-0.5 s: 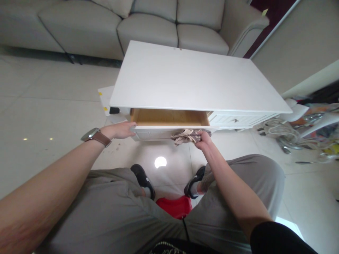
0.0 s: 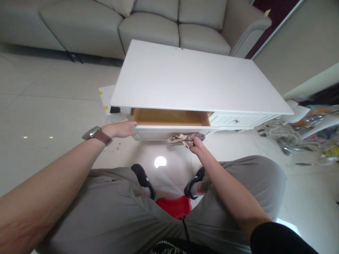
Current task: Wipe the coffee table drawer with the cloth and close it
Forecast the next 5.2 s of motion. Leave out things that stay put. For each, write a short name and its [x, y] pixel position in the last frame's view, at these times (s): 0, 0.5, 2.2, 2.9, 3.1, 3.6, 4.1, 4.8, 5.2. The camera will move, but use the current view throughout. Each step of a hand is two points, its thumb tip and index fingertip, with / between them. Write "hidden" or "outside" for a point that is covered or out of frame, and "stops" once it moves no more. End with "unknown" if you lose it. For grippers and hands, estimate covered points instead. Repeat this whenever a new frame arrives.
patterned purple and beige cloth: [185, 140] [199, 136] [189, 139] [166, 137] [158, 137] [171, 130] [170, 129] [166, 127] [166, 126]
left hand: [137, 134]/[138, 128] [139, 134]/[139, 128] [139, 133]/[138, 126] [138, 133]/[138, 124] [139, 133]/[138, 124] [137, 132]/[139, 124] [163, 133]/[169, 119] [161, 121]/[159, 119] [161, 118]/[156, 110]
right hand: [188, 139]/[188, 135] [199, 135]/[204, 132] [187, 138]/[191, 137] unknown

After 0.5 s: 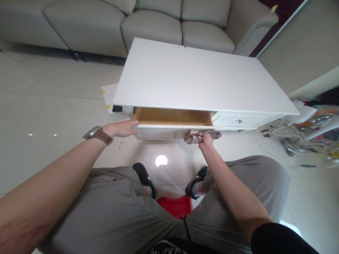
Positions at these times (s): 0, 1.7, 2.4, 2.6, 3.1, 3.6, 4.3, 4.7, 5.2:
patterned purple and beige cloth: [201, 136] [191, 139] [167, 137] [159, 136] [173, 129] [172, 128] [167, 127] [167, 125] [174, 128]
left hand: [140, 133]/[140, 127] [141, 132]/[140, 125] [139, 132]/[140, 123] [140, 132]/[140, 123] [139, 131]/[140, 123] [164, 133]/[171, 118] [163, 120]/[161, 118] [163, 117]/[158, 109] [169, 117]/[174, 118]
right hand: [201, 135]/[206, 132] [189, 137]/[193, 136] unknown

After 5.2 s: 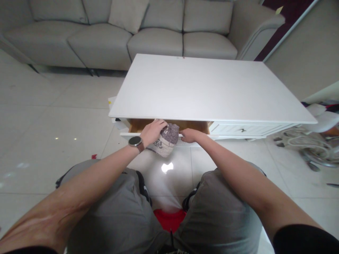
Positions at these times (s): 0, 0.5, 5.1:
patterned purple and beige cloth: [166, 140] [168, 142] [150, 149]
left hand: [161, 130]/[167, 129] [177, 135]/[169, 134] [154, 149]/[151, 145]

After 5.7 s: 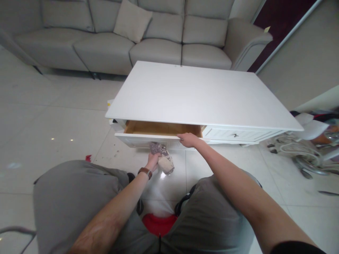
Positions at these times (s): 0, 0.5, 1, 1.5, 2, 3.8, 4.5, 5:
patterned purple and beige cloth: [162, 156] [144, 150] [158, 148] [161, 153] [160, 151] hidden [165, 151] [157, 149]
left hand: [161, 156]/[160, 152] [144, 148]/[140, 145] [162, 156]/[157, 142] [164, 162]/[171, 146] [162, 160]/[165, 144] unknown

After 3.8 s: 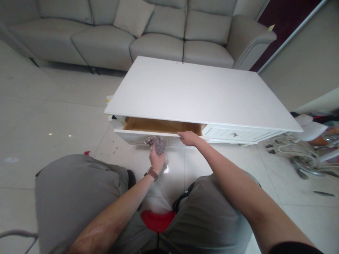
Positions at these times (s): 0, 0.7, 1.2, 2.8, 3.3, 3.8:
patterned purple and beige cloth: hidden [165, 150] [157, 147] [132, 143] [141, 150] [146, 153]

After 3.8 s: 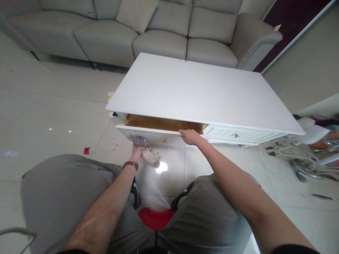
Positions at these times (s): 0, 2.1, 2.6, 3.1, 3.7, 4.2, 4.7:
patterned purple and beige cloth: [146, 151] [159, 150] [161, 152] [162, 149] [162, 146] [157, 149] [169, 149]
left hand: [146, 149]/[141, 141] [158, 151]/[155, 142] [161, 152]/[158, 142] unknown

